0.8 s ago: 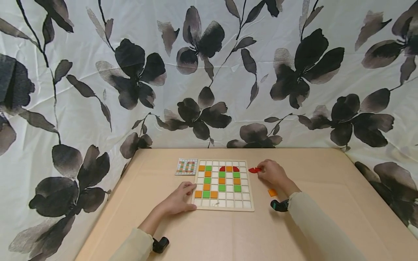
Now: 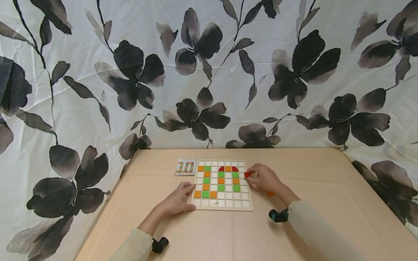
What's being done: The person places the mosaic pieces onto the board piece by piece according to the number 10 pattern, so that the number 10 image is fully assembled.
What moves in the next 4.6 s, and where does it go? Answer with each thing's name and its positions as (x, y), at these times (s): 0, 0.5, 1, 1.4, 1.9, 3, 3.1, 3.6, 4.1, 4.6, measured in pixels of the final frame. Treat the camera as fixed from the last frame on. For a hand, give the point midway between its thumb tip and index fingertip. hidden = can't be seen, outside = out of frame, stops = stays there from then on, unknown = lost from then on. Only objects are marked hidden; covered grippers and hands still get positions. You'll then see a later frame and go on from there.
red quarter-circle tile: (247, 175) (234, 184) (226, 192) (223, 195) stops
right hand: (246, 177) (233, 187) (225, 195) (221, 198) (220, 198) (252, 182) (256, 184) (268, 193) stops

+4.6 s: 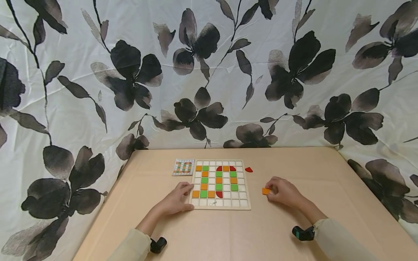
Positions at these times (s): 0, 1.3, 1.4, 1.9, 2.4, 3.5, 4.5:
orange square tile: (266, 191) (231, 195) (229, 195) stops
right hand: (267, 194) (231, 198) (230, 198) (227, 198) (228, 192) (248, 172) (251, 178)

